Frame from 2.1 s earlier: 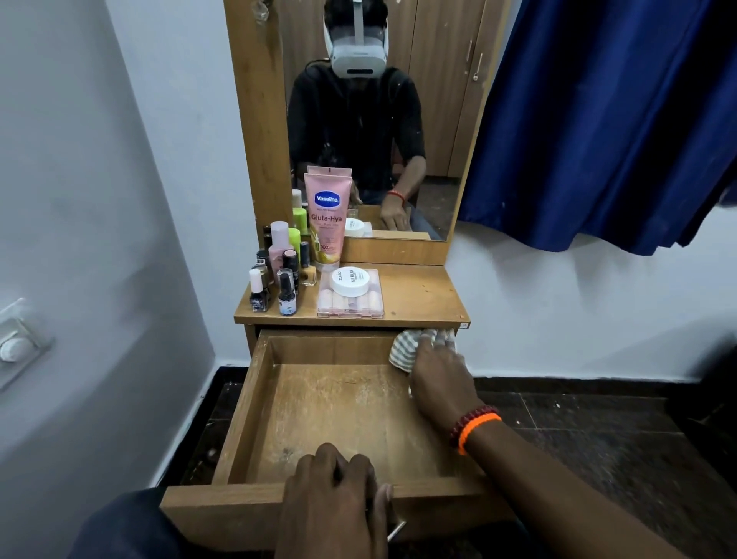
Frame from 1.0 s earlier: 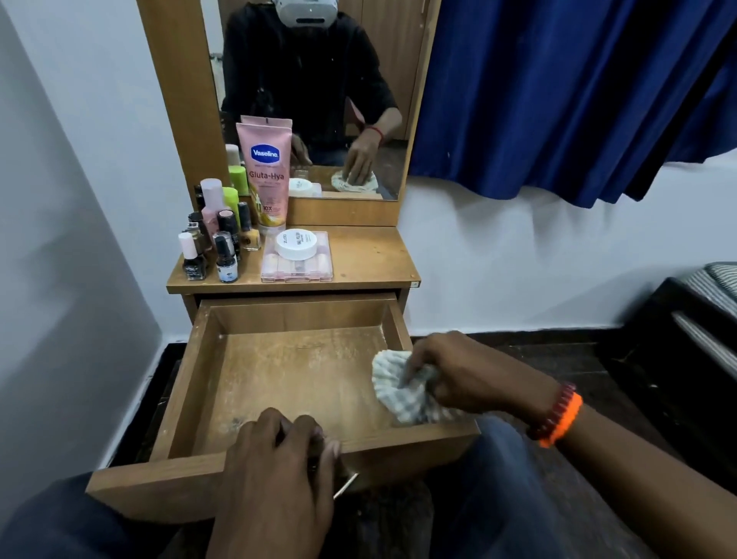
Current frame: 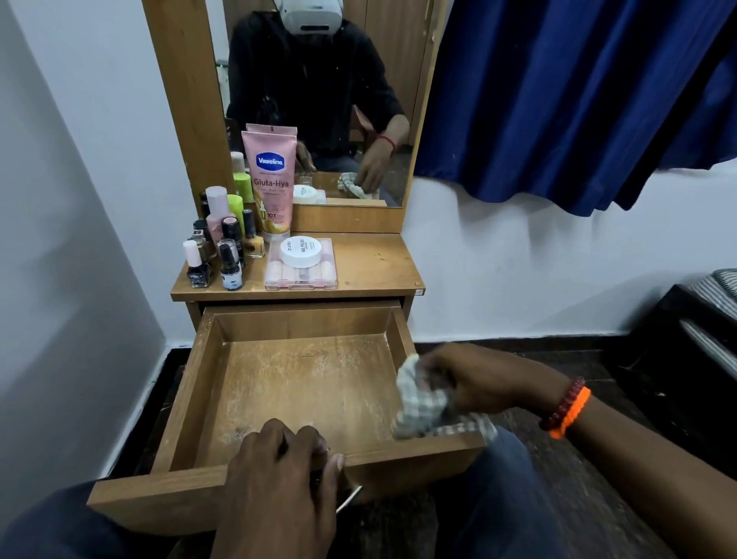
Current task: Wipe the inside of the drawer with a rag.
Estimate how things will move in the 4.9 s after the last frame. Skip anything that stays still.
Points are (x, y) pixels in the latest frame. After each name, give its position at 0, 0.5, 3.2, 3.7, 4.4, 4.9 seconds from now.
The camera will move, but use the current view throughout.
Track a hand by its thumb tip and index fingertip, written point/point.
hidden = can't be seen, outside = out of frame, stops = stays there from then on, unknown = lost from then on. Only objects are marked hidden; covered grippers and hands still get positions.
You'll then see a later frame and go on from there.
green and white checked rag: (424, 403) (373, 332) (244, 441) (272, 438) (360, 435) (404, 433)
right hand: (436, 406)/(428, 395) (388, 336)/(381, 320) (236, 435)/(224, 445) (269, 444)/(263, 441) (330, 434)/(336, 429) (391, 427)/(386, 428)

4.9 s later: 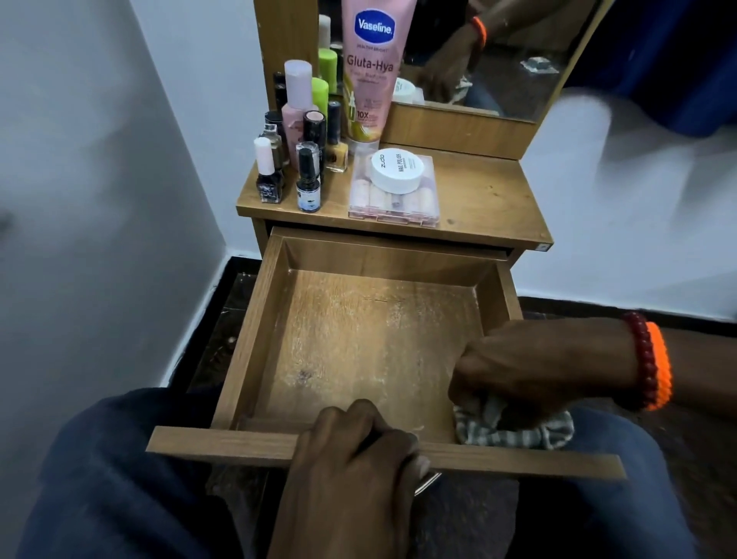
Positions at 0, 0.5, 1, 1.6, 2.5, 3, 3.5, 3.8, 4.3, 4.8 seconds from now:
green and white checked rag: (507, 429) (522, 435) (434, 356) (404, 335) (383, 346) (353, 338) (339, 354) (330, 341) (322, 360) (335, 345)
left hand: (433, 465)/(426, 454) (435, 470)/(432, 456) (394, 354)/(414, 348) (416, 291)/(388, 288) (257, 322)/(263, 326) (250, 323)/(265, 329) (247, 320)/(268, 323) (252, 322)/(263, 329) (248, 328)/(258, 330) (246, 328)/(255, 324)
right hand: (488, 415)/(484, 418) (491, 419)/(474, 410) (439, 328)/(418, 328) (454, 315)/(442, 320) (394, 346)/(424, 344) (328, 312)/(335, 275) (315, 338)/(289, 309) (303, 308)/(290, 270) (303, 395)/(289, 383) (288, 396)/(292, 403)

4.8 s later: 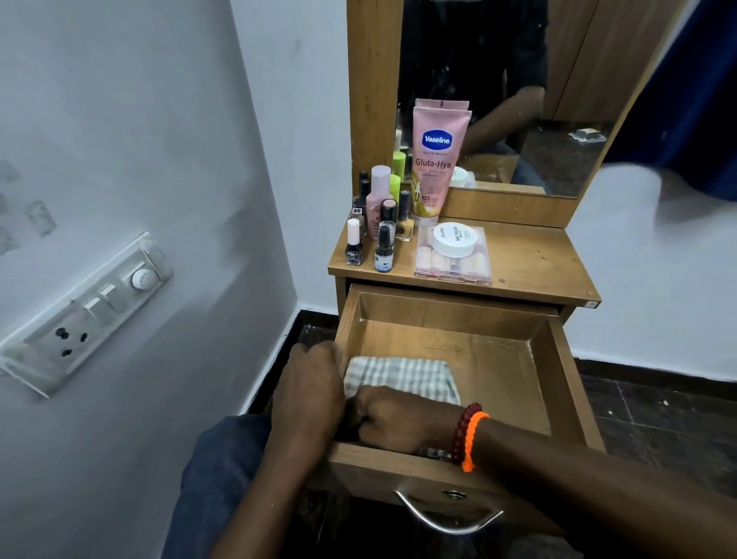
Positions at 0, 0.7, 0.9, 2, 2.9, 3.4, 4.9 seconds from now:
green and white checked rag: (401, 383) (491, 400) (439, 395) (505, 392) (433, 396) (400, 381) (474, 396)
right hand: (361, 423)/(362, 433) (482, 436)/(463, 465) (406, 430)/(390, 440) (520, 430)/(515, 413) (406, 425)/(397, 424) (405, 358)/(402, 336) (517, 399)/(514, 383)

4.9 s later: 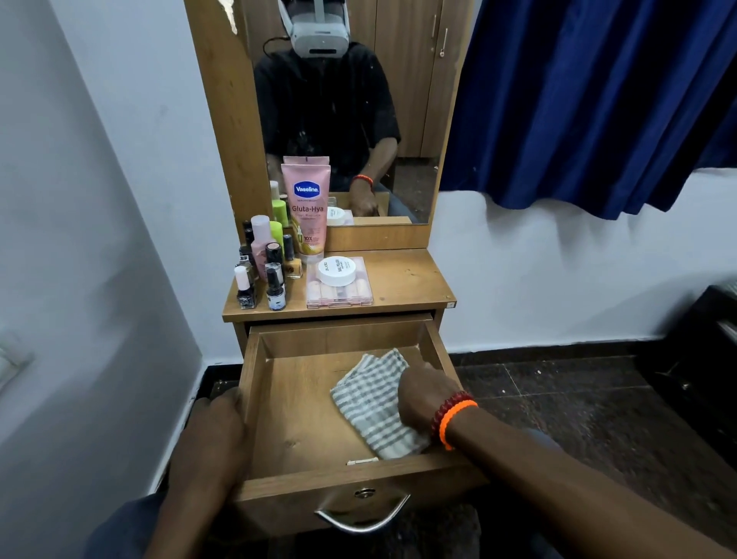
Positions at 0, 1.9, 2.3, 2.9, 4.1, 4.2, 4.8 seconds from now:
green and white checked rag: (378, 403) (391, 418) (340, 422) (350, 419) (292, 416) (305, 398) (372, 393)
right hand: (411, 396)/(408, 383) (427, 448)/(410, 398) (382, 452)/(367, 417) (385, 454)/(382, 419) (295, 438)/(294, 384) (308, 423)/(313, 372) (379, 398)/(381, 352)

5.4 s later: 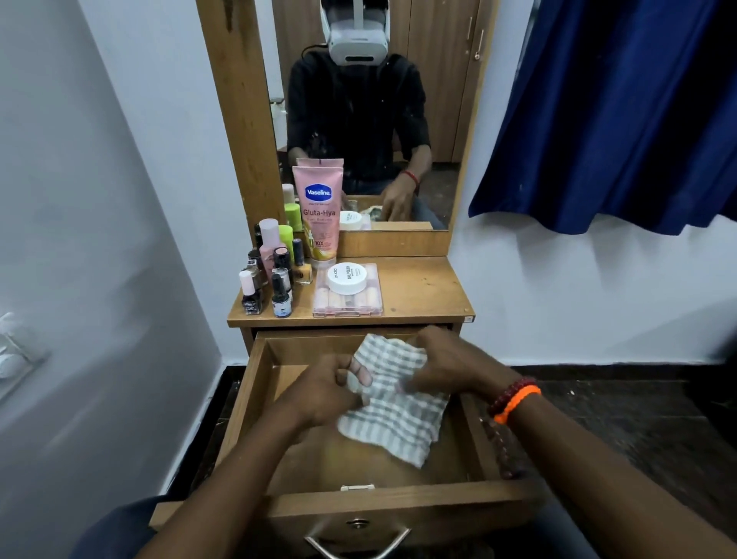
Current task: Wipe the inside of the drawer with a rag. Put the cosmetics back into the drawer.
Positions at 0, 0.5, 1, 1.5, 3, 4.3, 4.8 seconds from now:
green and white checked rag: (391, 398) (411, 450) (447, 318) (449, 273) (439, 274) stops
clear pink case with round white jar: (347, 288) (347, 288) (347, 288) (347, 288) (354, 331) (396, 395) (386, 391)
left hand: (364, 403)/(366, 388) (389, 476)/(388, 437) (420, 347)/(416, 311) (425, 284)/(414, 262) (339, 365)/(344, 368) (394, 410)/(389, 391) (395, 411)/(381, 392)
right hand: (404, 390)/(411, 374) (423, 405)/(413, 407) (473, 314)/(468, 293) (457, 265)/(461, 259) (358, 292)/(346, 294) (401, 354)/(408, 359) (391, 362)/(399, 360)

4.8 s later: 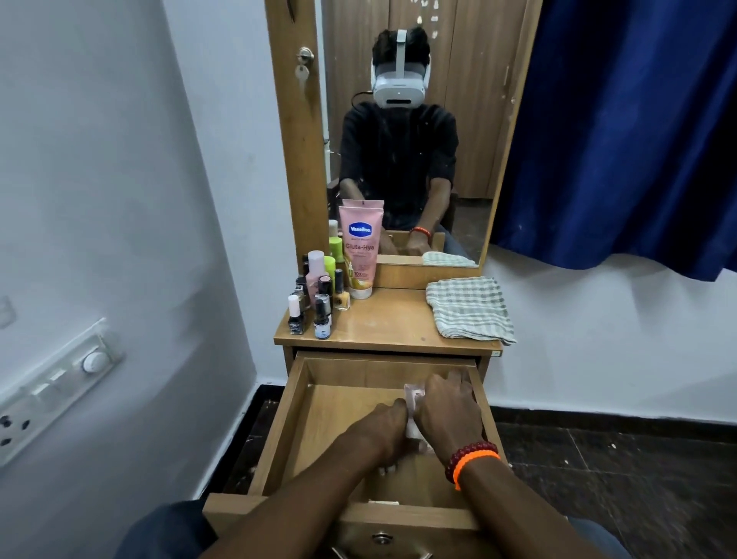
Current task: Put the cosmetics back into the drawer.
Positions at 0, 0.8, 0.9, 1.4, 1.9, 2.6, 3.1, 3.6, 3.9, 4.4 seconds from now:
clear pink case with round white jar: (416, 413) (381, 411) stops
dark nail polish with white cap: (295, 317) (295, 315) (291, 317) (308, 374) (318, 375) (306, 376) (306, 376) hidden hidden hidden
blue-labelled nail polish with black cap: (321, 320) (321, 323) (320, 323) (334, 374) (327, 379) (321, 380) (321, 380) hidden hidden hidden
gold glitter nail polish: (301, 299) (301, 299) (301, 299) (301, 299) (301, 299) (301, 299) (297, 307) (316, 377) stops
white nail polish with silver cap: hidden hidden hidden (321, 312) (321, 312) (321, 312) (322, 315) (328, 383) (323, 395) (322, 394)
left hand: (422, 436)/(409, 417) (291, 305)/(288, 295) (291, 307)/(289, 300) (306, 364)/(311, 366) (313, 365)/(317, 361) (291, 321)/(286, 314) (299, 301)/(294, 299) (311, 376)/(314, 383) (310, 385)/(314, 392) (311, 386)/(311, 388)
right hand: (420, 389)/(428, 389) (317, 306)/(318, 295) (320, 307)/(318, 303) (338, 359)/(335, 371) (332, 366)/(331, 379) (336, 328)/(340, 332) (320, 306)/(325, 300) (329, 371)/(331, 376) (322, 386)/(324, 391) (327, 389)/(326, 388)

